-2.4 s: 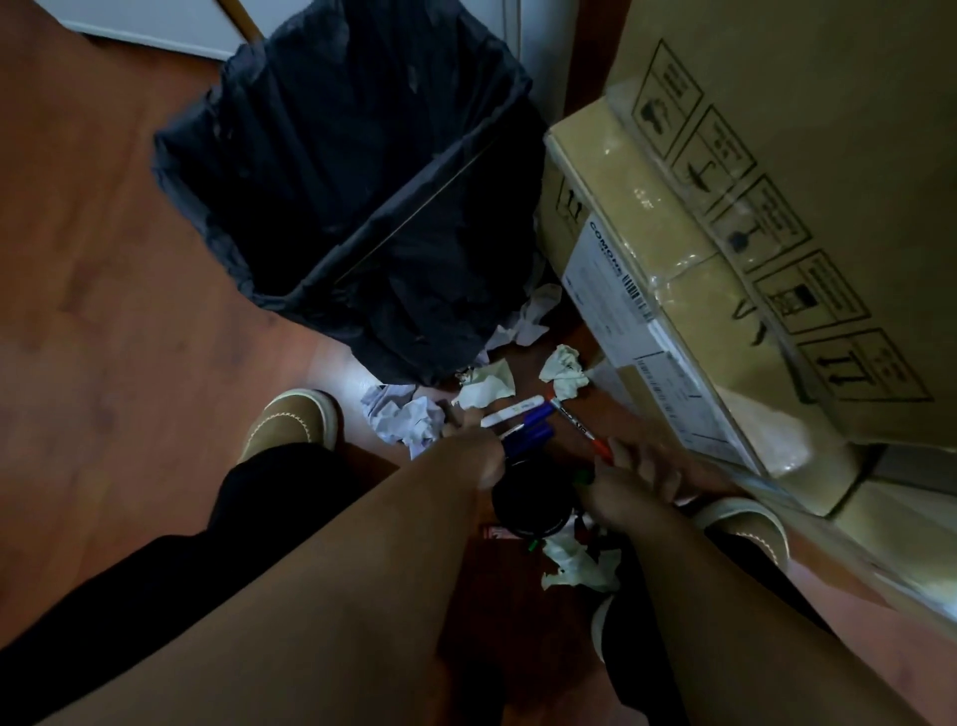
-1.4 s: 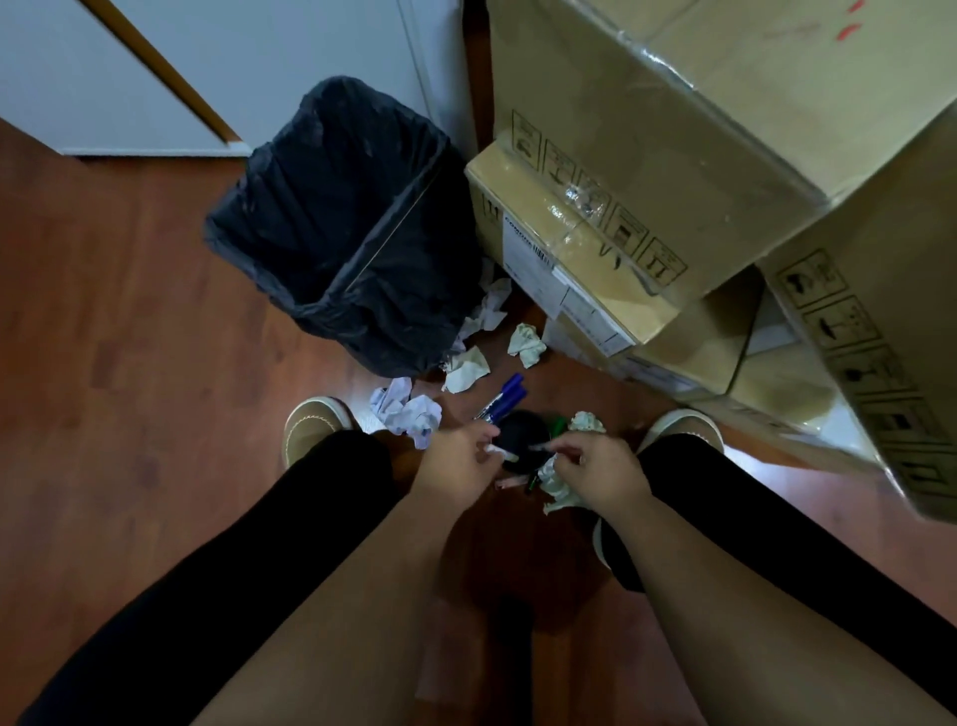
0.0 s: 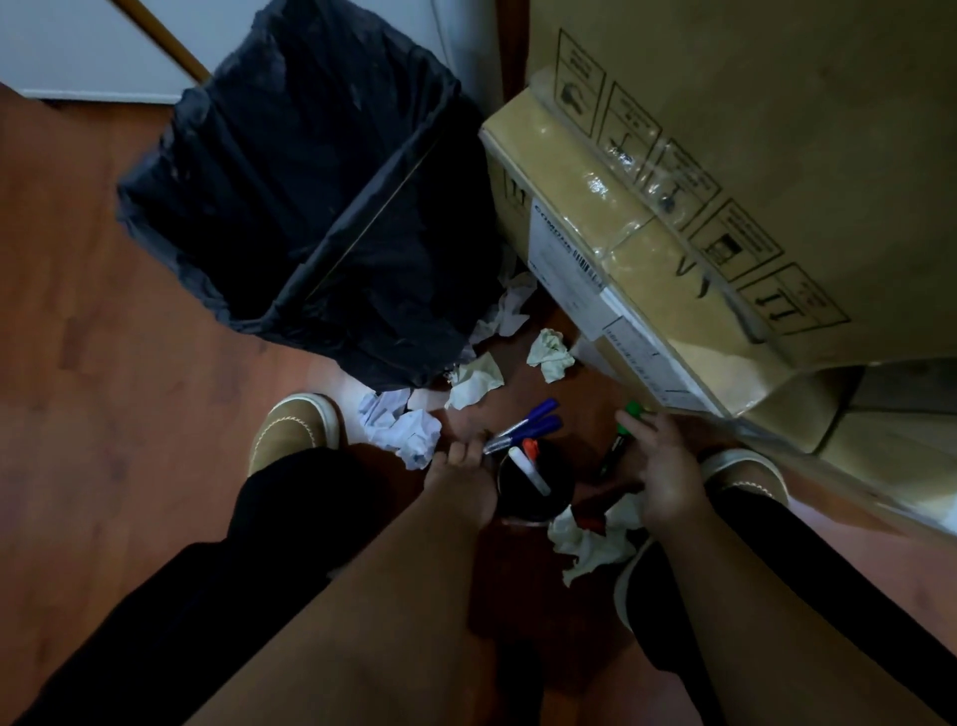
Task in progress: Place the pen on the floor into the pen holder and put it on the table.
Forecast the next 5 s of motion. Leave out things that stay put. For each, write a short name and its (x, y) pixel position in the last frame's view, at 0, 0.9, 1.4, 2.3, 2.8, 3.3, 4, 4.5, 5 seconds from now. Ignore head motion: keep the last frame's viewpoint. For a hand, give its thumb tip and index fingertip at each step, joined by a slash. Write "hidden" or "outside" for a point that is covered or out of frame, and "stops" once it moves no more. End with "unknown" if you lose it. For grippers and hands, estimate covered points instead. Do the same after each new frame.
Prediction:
white pen: (528, 470) (528, 470) (528, 470) (528, 470) (528, 470) (528, 470) (528, 470) (528, 470) (511, 444)
red-capped pen: (531, 451) (531, 451) (531, 451) (531, 451) (531, 451) (531, 451) (531, 451) (531, 451) (510, 419)
green marker: (622, 436) (570, 463) (552, 452) (552, 452) (552, 452) (552, 452) (552, 452) (552, 452) (563, 404)
blue pen: (525, 434) (512, 508) (545, 474) (545, 474) (545, 474) (545, 474) (545, 474) (545, 474) (570, 445)
blue pen: (526, 419) (526, 419) (526, 419) (519, 421) (486, 432) (485, 485) (516, 523) (516, 523) (536, 502)
orange-capped marker: (523, 522) (523, 522) (523, 522) (579, 512) (668, 475) (568, 496) (568, 497) (568, 497) (610, 470)
left hand: (490, 477)/(493, 434) (484, 501)/(468, 515) (479, 477)/(489, 437) (484, 463)/(491, 450) (440, 457)/(450, 454) (465, 495)/(474, 490) (476, 449)/(465, 437) (514, 429)/(499, 450) (482, 435)/(505, 454)
right hand: (632, 444)/(623, 425) (598, 467)/(563, 464) (552, 560)/(550, 535) (584, 527)/(583, 514) (652, 475)/(658, 456) (583, 485)/(580, 471) (599, 504)/(627, 476) (566, 512)/(555, 502) (585, 513)/(588, 463)

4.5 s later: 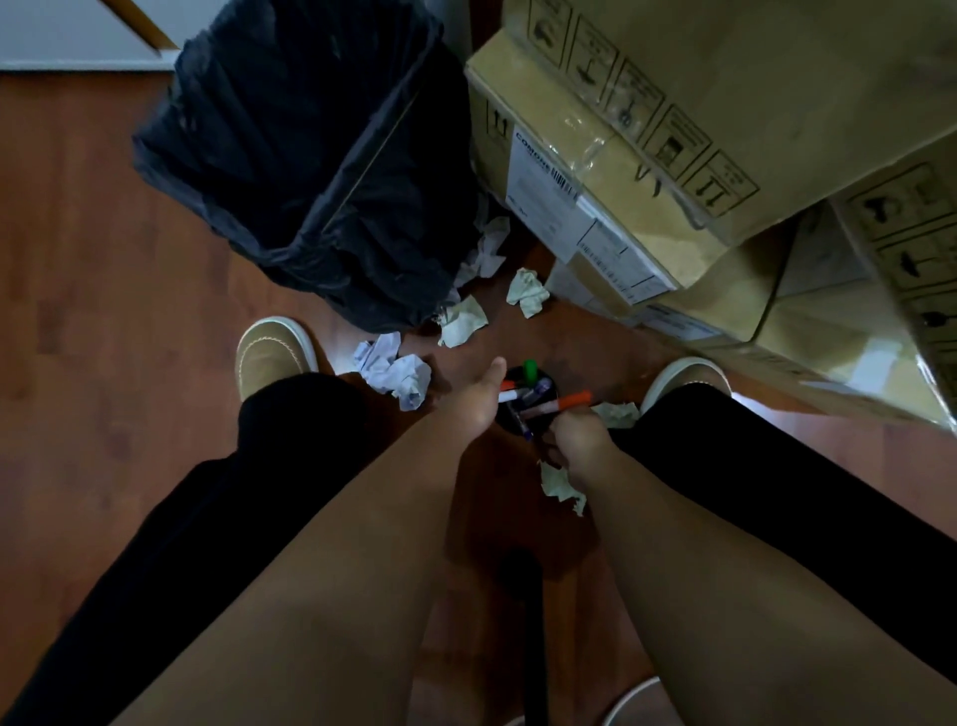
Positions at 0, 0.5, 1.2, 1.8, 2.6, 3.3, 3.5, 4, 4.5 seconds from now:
black mesh pen holder: (526, 404) (522, 365) hidden hidden hidden hidden hidden hidden hidden
white pen: (510, 395) (510, 343) hidden hidden hidden hidden hidden hidden hidden
red-capped pen: (507, 386) (508, 324) hidden hidden hidden hidden hidden hidden hidden
green marker: (529, 373) (549, 311) hidden hidden hidden hidden hidden hidden hidden
blue pen: (538, 389) (559, 338) hidden hidden hidden hidden hidden hidden hidden
blue pen: (520, 424) (535, 387) hidden hidden hidden hidden hidden hidden hidden
orange-capped marker: (558, 404) (593, 354) hidden hidden hidden hidden hidden hidden hidden
left hand: (504, 350)/(491, 379) (485, 339)/(507, 350) unknown
right hand: (554, 420)/(544, 412) (574, 395)/(573, 359) unknown

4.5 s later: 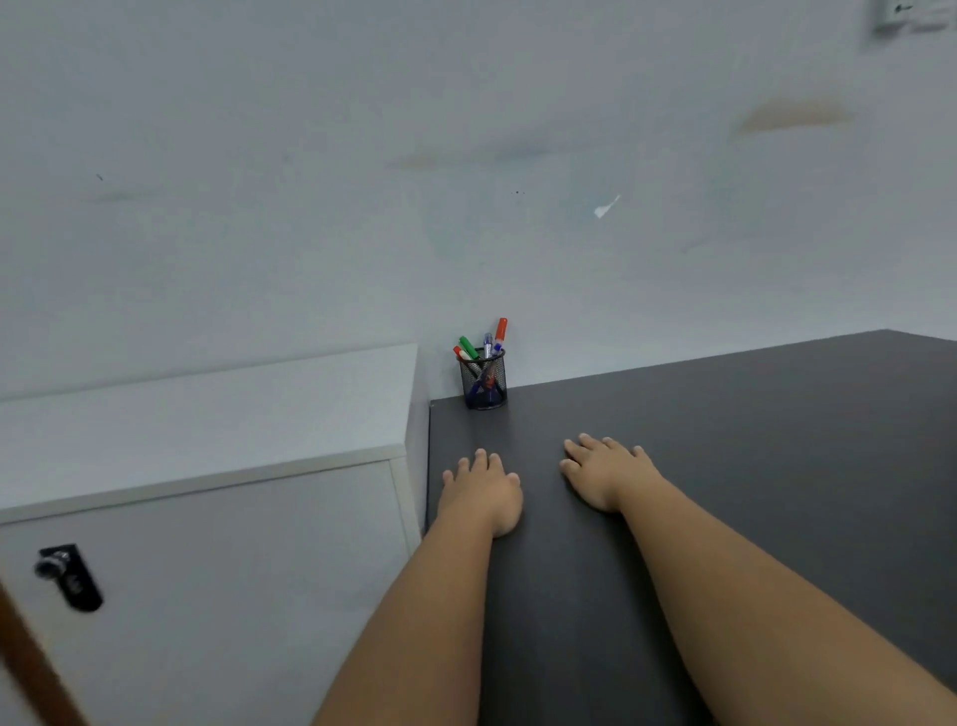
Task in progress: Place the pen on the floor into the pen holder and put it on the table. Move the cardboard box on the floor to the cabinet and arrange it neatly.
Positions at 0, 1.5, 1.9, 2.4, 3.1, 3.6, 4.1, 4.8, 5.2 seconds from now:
left hand: (506, 472)/(488, 449) outside outside outside unknown
right hand: (565, 458)/(567, 437) outside outside outside unknown

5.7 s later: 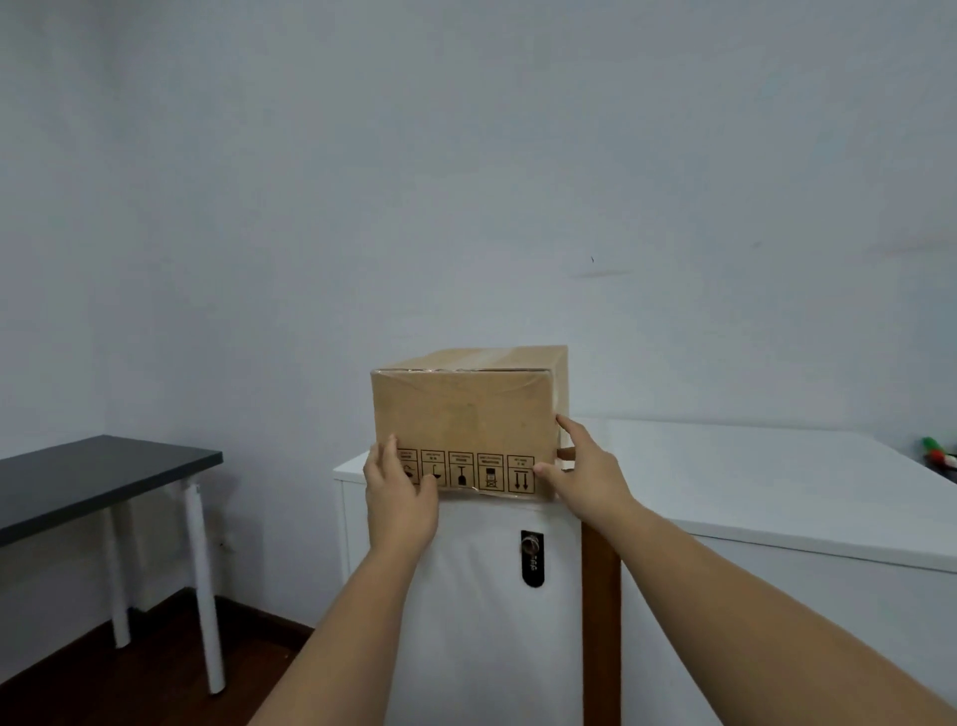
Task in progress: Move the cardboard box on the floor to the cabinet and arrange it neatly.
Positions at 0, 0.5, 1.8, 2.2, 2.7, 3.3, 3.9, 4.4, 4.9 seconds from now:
cardboard box with red marks: (471, 419) (476, 400) (508, 403) stops
plain taped cardboard box: hidden hidden hidden hidden hidden hidden hidden outside (781, 460)
left hand: (426, 474)/(388, 435) (447, 451)/(429, 433) outside unknown
right hand: (534, 463)/(558, 411) (534, 454)/(548, 412) outside unknown

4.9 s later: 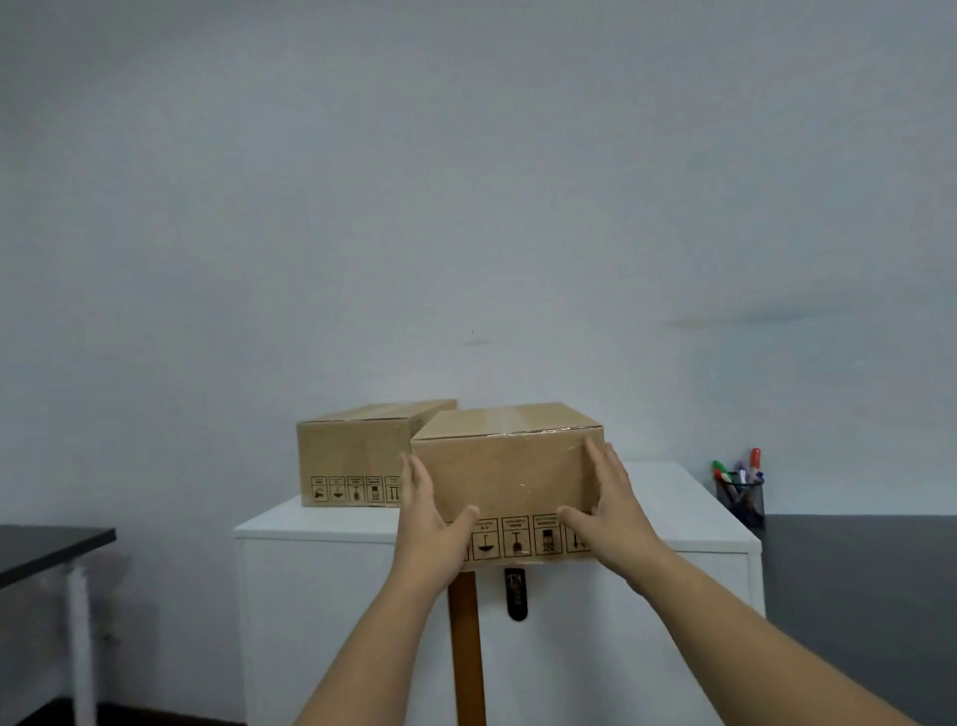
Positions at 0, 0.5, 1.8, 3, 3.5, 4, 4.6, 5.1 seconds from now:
plain taped cardboard box: (508, 479) (480, 456) stops
labelled cardboard box marked 21/57: outside outside outside outside outside hidden outside (804, 460)
left hand: (476, 503)/(409, 450) (455, 507)/(426, 466) outside outside outside outside outside (693, 491)/(620, 427)
right hand: (559, 507)/(587, 432) (523, 503)/(540, 441) outside outside unknown

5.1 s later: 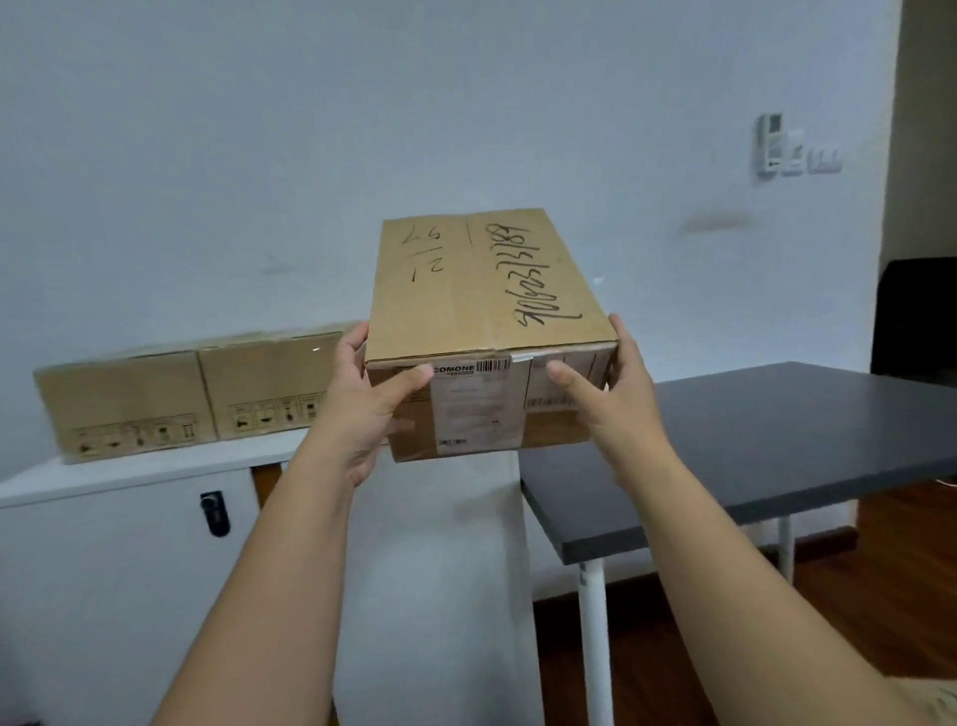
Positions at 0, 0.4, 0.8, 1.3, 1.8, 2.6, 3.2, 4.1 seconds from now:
labelled cardboard box marked 21/57: (481, 329) (416, 367) (398, 353) (398, 345) (428, 355) stops
left hand: (427, 368)/(378, 326) (384, 392)/(345, 345) (394, 424)/(359, 391) (389, 415)/(368, 401) (507, 397)/(494, 382) (892, 694)/(881, 663) (893, 720)/(847, 677) outside/(925, 648)
right hand: (547, 363)/(608, 313) (495, 378)/(514, 323) (467, 396)/(473, 358) (461, 400)/(464, 369) (572, 402)/(575, 382) outside outside outside

